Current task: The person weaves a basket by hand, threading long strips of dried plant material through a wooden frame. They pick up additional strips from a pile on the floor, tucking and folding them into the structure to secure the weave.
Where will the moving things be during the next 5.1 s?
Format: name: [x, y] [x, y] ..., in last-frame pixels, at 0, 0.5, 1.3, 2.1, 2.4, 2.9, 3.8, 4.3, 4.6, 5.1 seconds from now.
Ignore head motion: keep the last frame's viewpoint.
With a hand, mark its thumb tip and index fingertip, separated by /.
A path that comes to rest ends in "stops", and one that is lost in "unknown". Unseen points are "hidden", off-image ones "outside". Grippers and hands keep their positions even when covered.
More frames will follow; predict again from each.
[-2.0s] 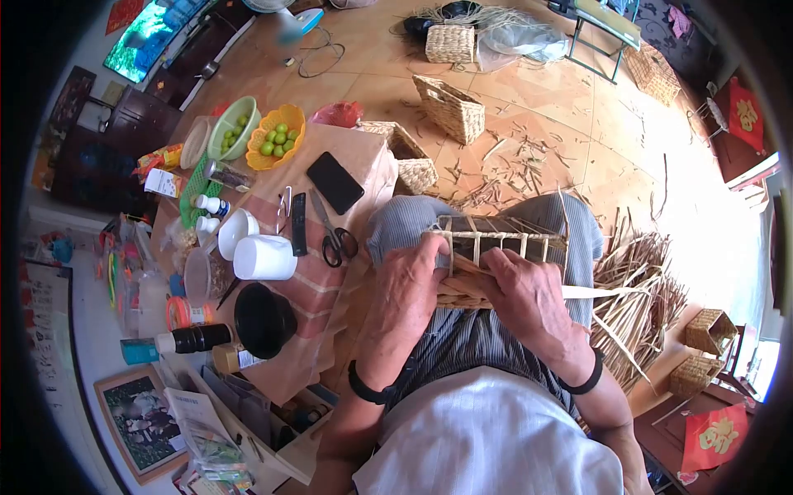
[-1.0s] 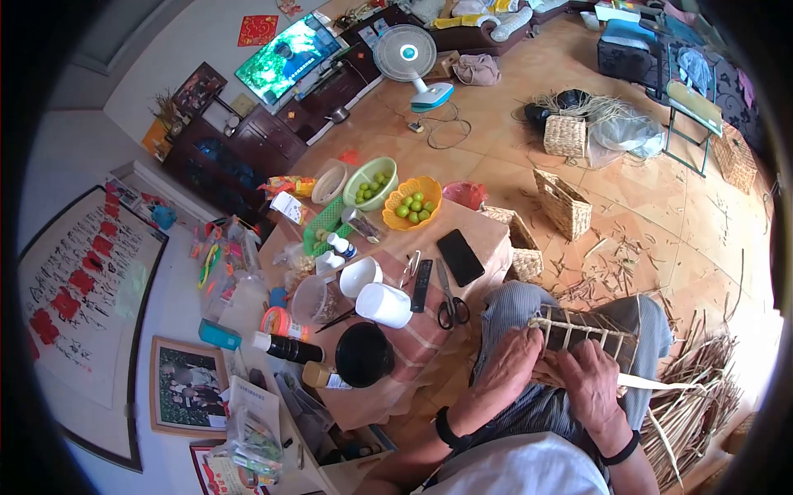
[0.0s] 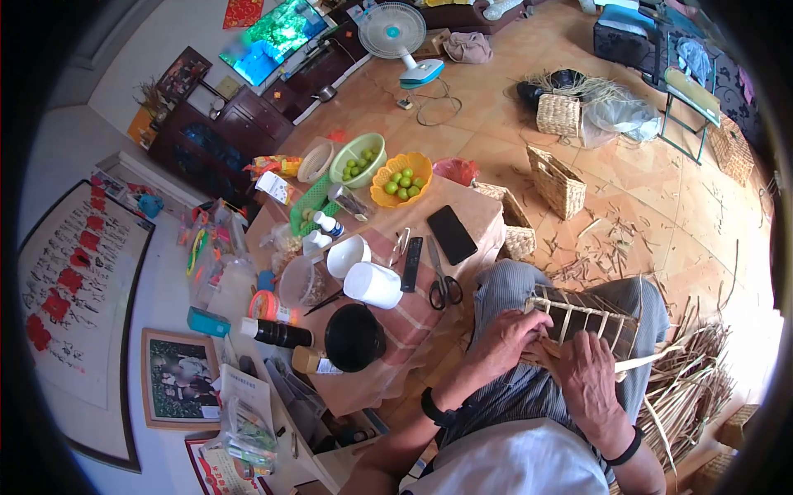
long pale dried plant strip: [637, 363] [657, 372] [662, 355] [634, 362] [656, 359] [649, 367] [635, 375] [646, 378] [659, 395] [679, 390]
left hand: [536, 336]/[545, 322] [532, 335]/[546, 329] [535, 342]/[547, 332] [529, 344]/[544, 333] [531, 338]/[541, 332] [533, 360]/[552, 325] [532, 360]/[545, 340] [532, 358]/[548, 332] [533, 355]/[550, 341] [524, 366]/[541, 335]
right hand: [560, 368]/[570, 355] [613, 372]/[623, 359] [609, 355]/[602, 360] [539, 379]/[536, 369] [578, 351]/[581, 336] [569, 321]/[574, 317] [562, 344]/[565, 339] [584, 348]/[587, 334] [587, 372]/[595, 353] [650, 400]/[643, 394]

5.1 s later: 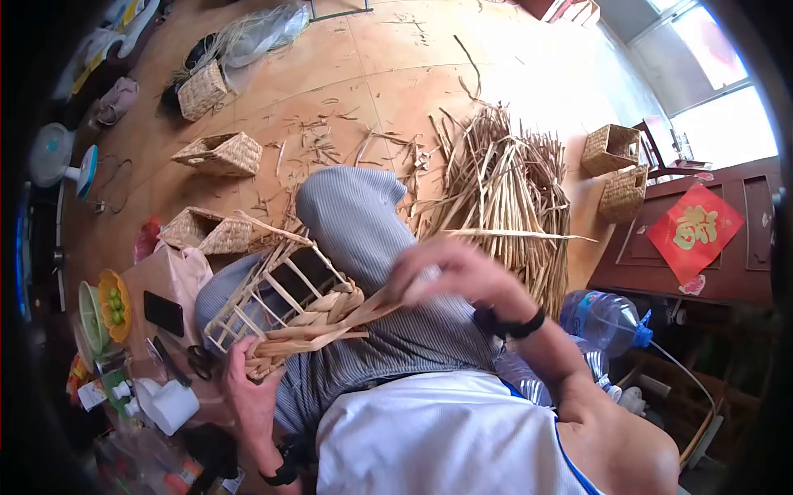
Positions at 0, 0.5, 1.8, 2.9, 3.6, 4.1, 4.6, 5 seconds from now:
partly woven basket frame: [283, 309] [275, 310] [268, 313] [272, 309] [266, 313] stops
long pale dried plant strip: [456, 235] [441, 255] hidden hidden hidden hidden hidden hidden
long tan dried plant strip: hidden hidden [382, 295] [361, 296] [354, 307] [359, 304] [331, 266] [319, 230]
left hand: [279, 371]/[255, 339] [206, 365]/[202, 349] [252, 327]/[253, 327] [257, 332]/[247, 321] [249, 340]/[235, 320] [257, 346]/[249, 345] [262, 343]/[259, 340] [256, 341]/[253, 340]
right hand: [407, 301]/[398, 296] [458, 235]/[455, 226] [270, 326]/[278, 315] [268, 326]/[269, 325] [264, 327]/[263, 323] [279, 346]/[262, 334] [279, 349]/[259, 341] [279, 340]/[254, 330]

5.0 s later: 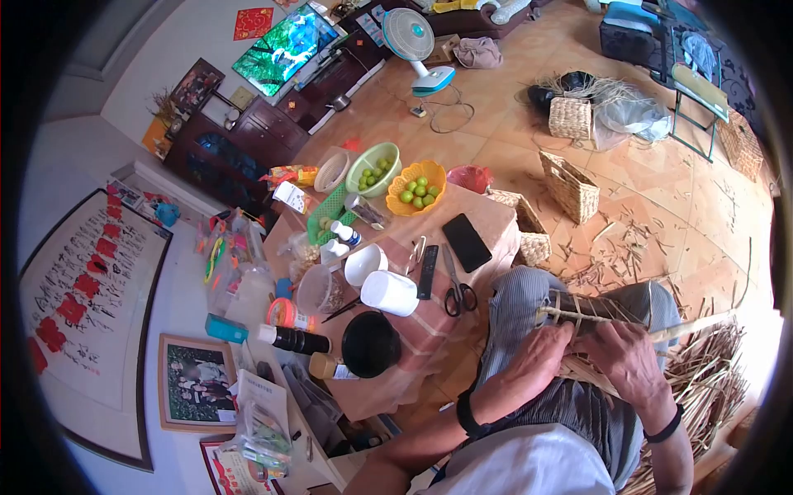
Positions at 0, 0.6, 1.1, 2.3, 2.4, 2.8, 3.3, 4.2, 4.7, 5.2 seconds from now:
long tan dried plant strip: [677, 330] [673, 368] [682, 366] [672, 327] [672, 325] [656, 318] [680, 280] [604, 164] [456, 331] [473, 401]
left hand: [563, 344]/[563, 341] [569, 339]/[574, 327] [566, 342]/[582, 335] [572, 354]/[575, 339] [572, 354]/[575, 338] [574, 351]/[576, 338] [571, 348]/[572, 339] [566, 366]/[573, 343] [565, 374]/[576, 343] [567, 376]/[583, 340]
right hand: [595, 361]/[593, 341] [600, 379]/[593, 351] [623, 382]/[616, 365] [611, 350]/[614, 335] [611, 348]/[614, 329] [610, 368]/[615, 350] [605, 337]/[606, 329] [578, 326]/[585, 319] [589, 353]/[593, 338] [592, 344]/[595, 334]

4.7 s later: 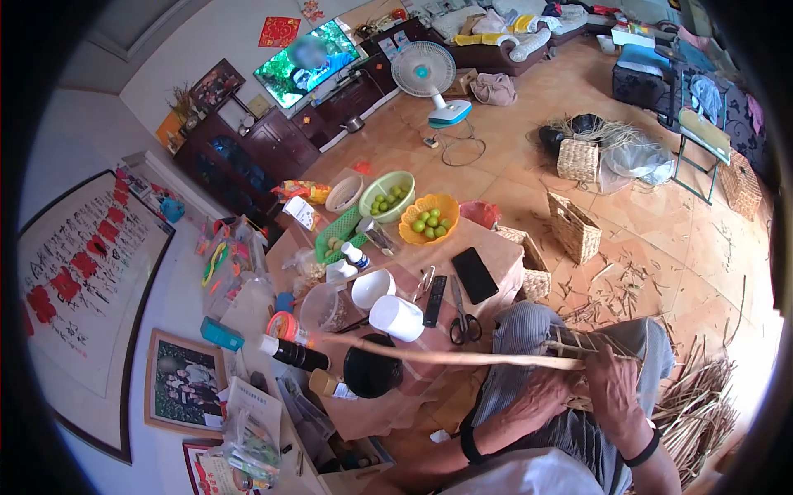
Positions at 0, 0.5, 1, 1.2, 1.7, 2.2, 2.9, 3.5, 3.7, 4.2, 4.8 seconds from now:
long tan dried plant strip: [465, 358] [476, 424] [516, 346] [493, 339] [492, 346] [537, 313] [538, 323] [527, 338] [527, 337] [595, 368] [597, 368]
left hand: [563, 401]/[576, 373] [565, 404]/[582, 370] [567, 400]/[585, 358] [566, 402]/[582, 361] [567, 409]/[586, 355] [563, 409]/[588, 367] stops
right hand: [588, 381]/[593, 368] [590, 373]/[595, 364] [601, 379]/[608, 371] [601, 381]/[607, 377] [626, 379]/[636, 380] [608, 380]/[615, 374] [605, 384]/[616, 372] [618, 388]/[635, 368] [602, 388]/[612, 382] [662, 389]/[669, 387] [647, 388]/[653, 390]

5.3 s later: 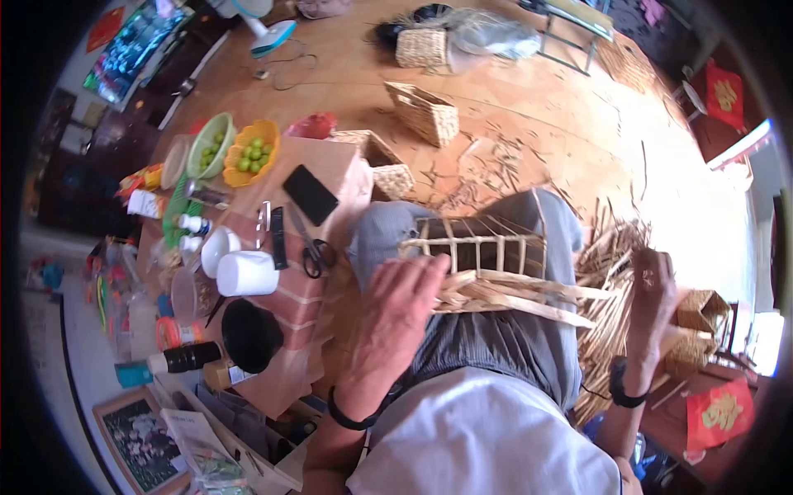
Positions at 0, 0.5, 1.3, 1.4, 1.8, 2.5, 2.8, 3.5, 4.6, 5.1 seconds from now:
long tan dried plant strip: [558, 290] hidden hidden hidden [575, 243] [572, 273] [565, 273] [590, 238] [545, 321] [530, 334]
left hand: [433, 293]/[446, 258] [469, 276]/[484, 253] [468, 301]/[484, 274] [473, 304]/[485, 275] [475, 290]/[477, 275] [474, 288]/[476, 274] [473, 290]/[476, 274] [473, 306]/[478, 265] [490, 285]/[481, 241] [481, 274]/[481, 253]
right hand: [637, 263]/[643, 253] [519, 291]/[520, 279] [516, 313]/[523, 298] [516, 317]/[522, 303] [550, 284]/[558, 268] [505, 315]/[510, 293] [489, 304]/[497, 277] [490, 272]/[496, 259] stops

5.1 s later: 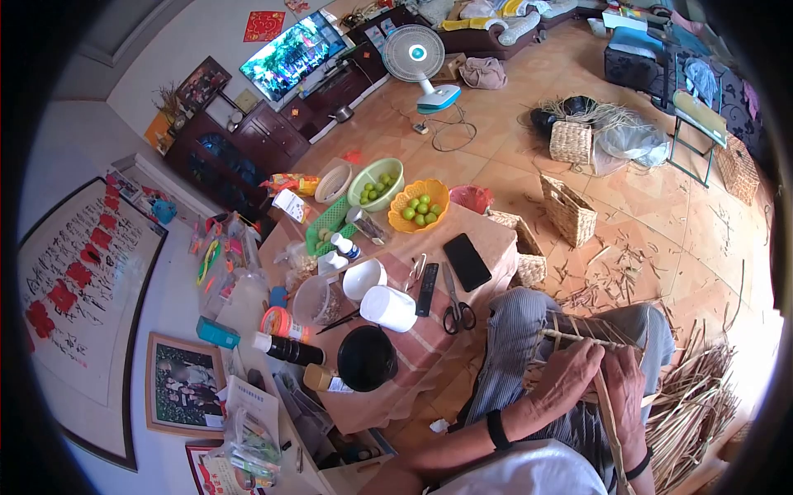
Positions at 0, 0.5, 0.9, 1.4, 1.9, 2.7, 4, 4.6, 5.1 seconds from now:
long tan dried plant strip: [610, 423] [612, 430] [615, 424] [588, 432] [579, 438] [506, 369] [632, 360] [649, 380] [674, 419]
left hand: [590, 367]/[596, 350] [599, 364]/[605, 348] [605, 368]/[613, 347] [611, 368]/[609, 359] [600, 368]/[601, 355] unknown
right hand: [597, 371]/[605, 357] [609, 372]/[615, 351] [607, 370]/[618, 356] [638, 370]/[649, 369] [642, 379]/[655, 364] [642, 375]/[654, 357] [675, 378]/[674, 369] [714, 414]/[724, 403] [620, 388]/[628, 369]

